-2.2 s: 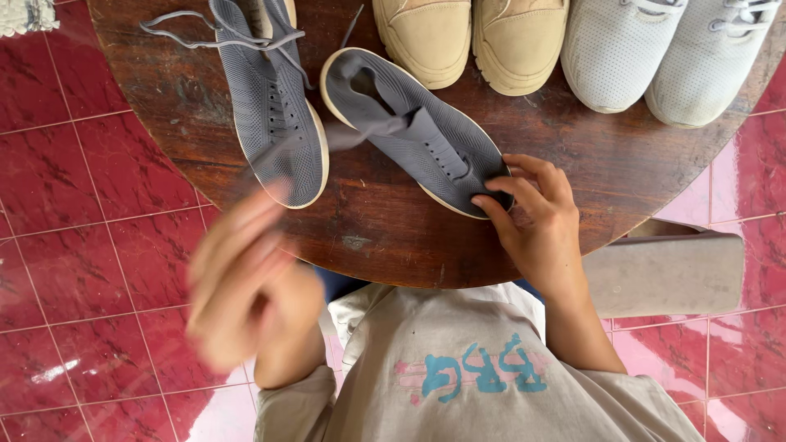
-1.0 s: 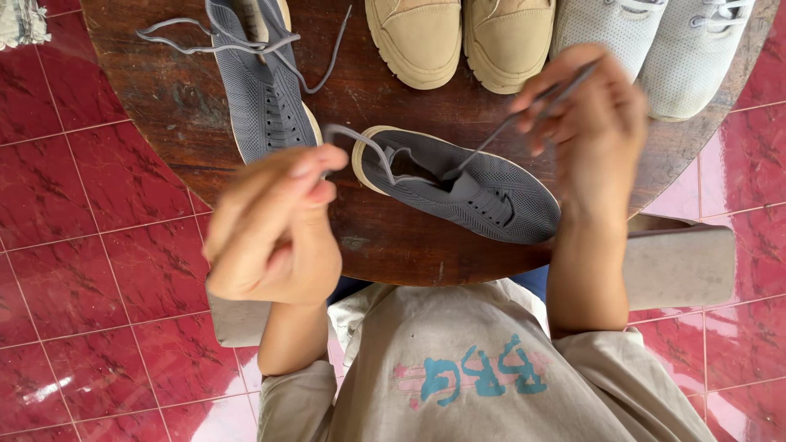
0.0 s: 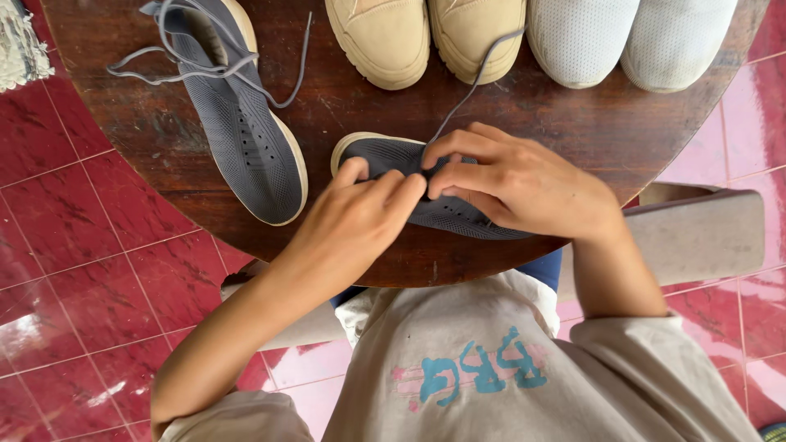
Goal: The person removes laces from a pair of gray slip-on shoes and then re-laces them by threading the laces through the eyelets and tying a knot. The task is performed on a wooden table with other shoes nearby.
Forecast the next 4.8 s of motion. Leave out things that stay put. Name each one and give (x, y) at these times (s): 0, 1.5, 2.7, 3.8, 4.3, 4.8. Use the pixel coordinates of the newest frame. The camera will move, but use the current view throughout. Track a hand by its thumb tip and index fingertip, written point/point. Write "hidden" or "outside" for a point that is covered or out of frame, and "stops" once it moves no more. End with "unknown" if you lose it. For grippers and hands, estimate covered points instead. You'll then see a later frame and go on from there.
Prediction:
gray knit shoe: (437, 196) (468, 203) (474, 193) (489, 172) (479, 166) (475, 194)
gray shoelace: (436, 138) (442, 159) (419, 177) (445, 189) (444, 172) (433, 176)
left hand: (392, 208)/(411, 188) (431, 229)/(441, 222) (447, 230)/(436, 218) (442, 222)/(432, 202) (437, 221)/(439, 213) (435, 231)/(450, 225)
right hand: (449, 194)/(434, 184) (469, 210)/(461, 202) (507, 189)/(511, 186) (463, 242)/(472, 214) (476, 219)/(483, 215) (544, 189)/(547, 168)

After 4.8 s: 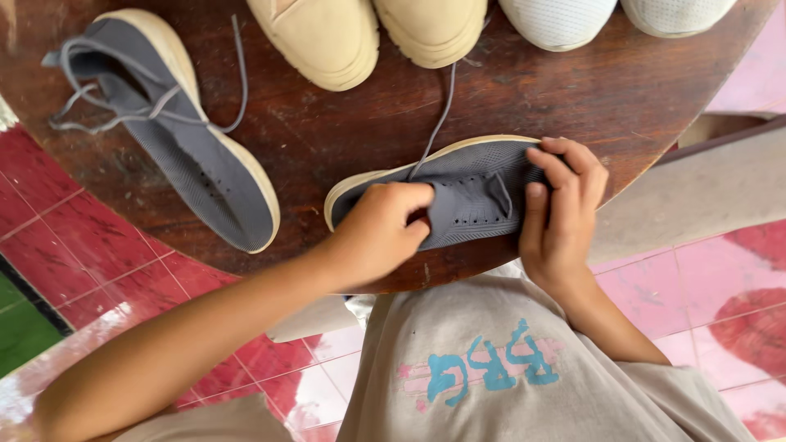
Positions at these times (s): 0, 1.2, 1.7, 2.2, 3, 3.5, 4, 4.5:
gray knit shoe: (448, 196) (463, 198) (436, 216) (429, 216) (427, 208) (428, 200) stops
gray shoelace: (415, 169) (391, 185) (332, 215) (333, 211) (336, 217) (473, 191) (527, 208) (510, 170)
left hand: (424, 230)/(440, 221) (428, 267)/(444, 250) (419, 263)/(432, 250) (417, 258)/(425, 251) (391, 275)/(392, 273) (428, 256)/(415, 262) (425, 249)/(415, 248) (416, 254)/(407, 239)
right hand: (536, 176)/(536, 152) (420, 256)/(429, 244) (513, 176)/(516, 166) (501, 165)/(499, 150) (492, 237)/(501, 230) (557, 230)/(563, 214) outside/(731, 204) (677, 161)/(655, 149)

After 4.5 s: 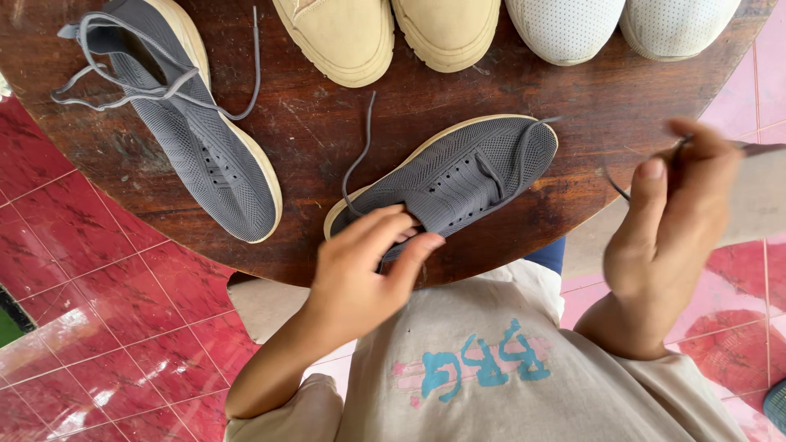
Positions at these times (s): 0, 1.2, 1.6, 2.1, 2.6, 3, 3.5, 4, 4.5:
gray knit shoe: (442, 187) (440, 188) (438, 188) (439, 183) (442, 183) (448, 181) (453, 180) (458, 176) (462, 174)
gray shoelace: (522, 166) (522, 116) (526, 89) (528, 81) (530, 82) (543, 82) (555, 79) (565, 80) (572, 89)
left hand: (428, 239)/(419, 225) (418, 244)/(418, 238) (418, 228)/(414, 226) (423, 223)/(412, 230) (430, 216)/(420, 223) (431, 208)/(426, 216) (435, 202)/(431, 212) (444, 199)/(440, 209) (452, 201)/(446, 208)
right hand: (681, 165)/(661, 154) (495, 198)/(476, 162) (478, 173)/(462, 156) (477, 161)/(471, 153) (477, 166)/(472, 160) (479, 162)/(478, 156) (490, 159)/(486, 153) (498, 155)/(497, 153) (516, 149)/(510, 140)

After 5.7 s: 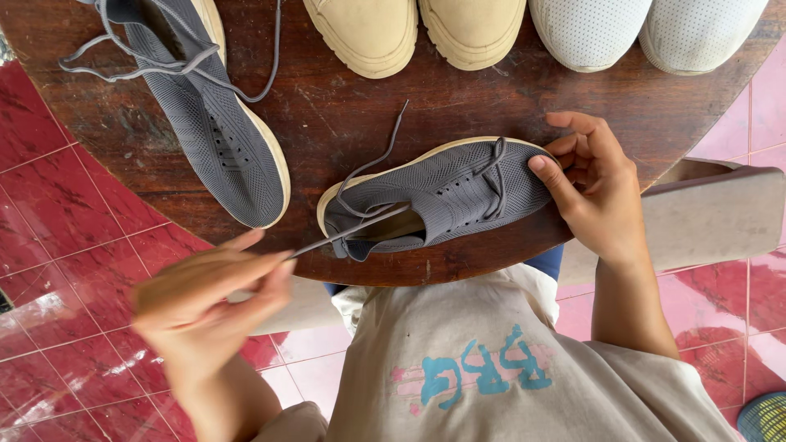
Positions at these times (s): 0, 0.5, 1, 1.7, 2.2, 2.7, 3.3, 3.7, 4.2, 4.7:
gray knit shoe: (442, 199) (444, 197) (445, 194) (444, 195) (442, 196) (439, 194) (426, 196) stops
gray shoelace: (368, 221) (343, 187) (371, 172) (374, 213) (373, 190) (352, 178) (387, 251) (361, 231) (367, 234) (407, 219)
left hand: (281, 258)/(270, 246) (188, 184)/(180, 181) (394, 225)/(404, 201) (348, 232)/(348, 219) (341, 193)/(334, 179) (354, 231)/(356, 211) (368, 294)/(349, 293) (271, 297)/(258, 291) (324, 243)/(312, 252) (387, 231)/(397, 207)
right hand: (534, 159)/(553, 119) (539, 158)/(557, 118) (541, 156)/(558, 120) (541, 156)/(555, 121) (536, 156)/(551, 127) (523, 174)/(535, 157) (448, 230)/(461, 198) (416, 191)/(414, 184) (394, 232)/(389, 207) (445, 196)/(446, 185)

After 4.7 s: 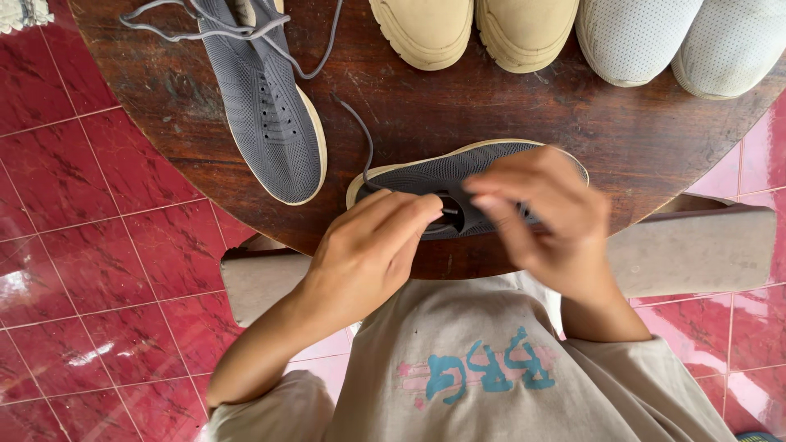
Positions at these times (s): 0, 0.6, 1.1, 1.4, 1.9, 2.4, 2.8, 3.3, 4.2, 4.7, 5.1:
gray knit shoe: (467, 187) (467, 197) (479, 191) (487, 194) (480, 208) (474, 191) (470, 189) (472, 186) (485, 177) (480, 169) (474, 169)
gray shoelace: (442, 211) (362, 179) (359, 179) (363, 189) (352, 202) (353, 195) (348, 196) (495, 189) (565, 194) (556, 200) (613, 159)
left hand: (421, 223)/(435, 198) (434, 226)/(439, 229) (432, 235)/(434, 237) (442, 243)/(442, 249) (442, 264)/(449, 234) (457, 244)/(462, 219) (449, 238)/(452, 212) (454, 237)/(464, 220) (428, 253)/(455, 227) (434, 239)/(455, 212) (424, 230)/(447, 202)
right hand: (480, 191)/(483, 179) (532, 192)/(537, 175) (447, 237)/(479, 222) (467, 229)/(479, 216) (457, 246)/(471, 233) (503, 215)/(511, 186) (507, 209)/(510, 187) (511, 216)/(521, 209) (646, 206)/(628, 209) (718, 191)/(672, 209) (762, 190)/(723, 186)

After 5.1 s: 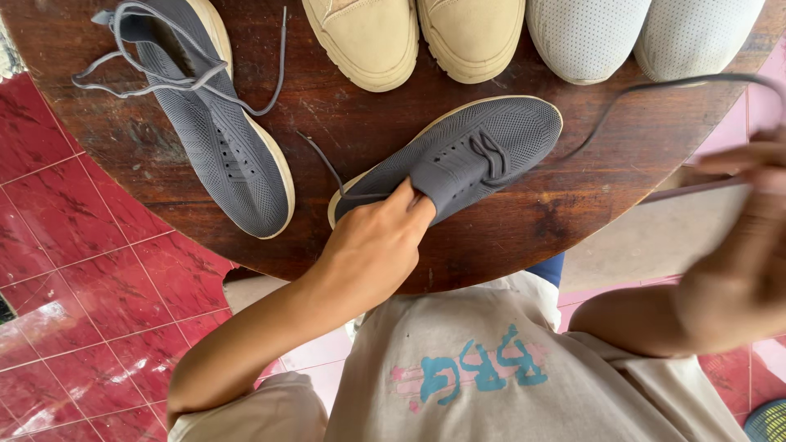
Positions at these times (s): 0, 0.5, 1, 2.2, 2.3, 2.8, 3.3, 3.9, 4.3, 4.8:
gray knit shoe: (450, 166) (443, 162) (444, 156) (432, 192) (434, 193) (452, 184) (461, 178) (458, 177) (465, 169) (463, 170)
gray shoelace: (583, 145) (479, 155) (475, 150) (472, 190) (476, 195) (387, 186) (497, 181) (381, 170) (391, 165) (402, 204)
left hand: (406, 231)/(426, 202) (415, 215)/(418, 209) (425, 209)/(427, 191) (405, 240)/(396, 238) (408, 236)/(400, 237) (314, 207)/(307, 197) (397, 199)/(409, 165) (324, 172)/(315, 161) (405, 199)/(399, 177) (358, 235)/(335, 235)
right hand: (735, 166)/(697, 164) (476, 138)/(481, 126) (473, 138)/(478, 132) (493, 149)/(498, 136) (496, 153)/(500, 142) (517, 141)/(526, 136) (521, 140)/(533, 131) (520, 138)/(532, 129) (526, 125)/(532, 120) (528, 126)/(534, 119)

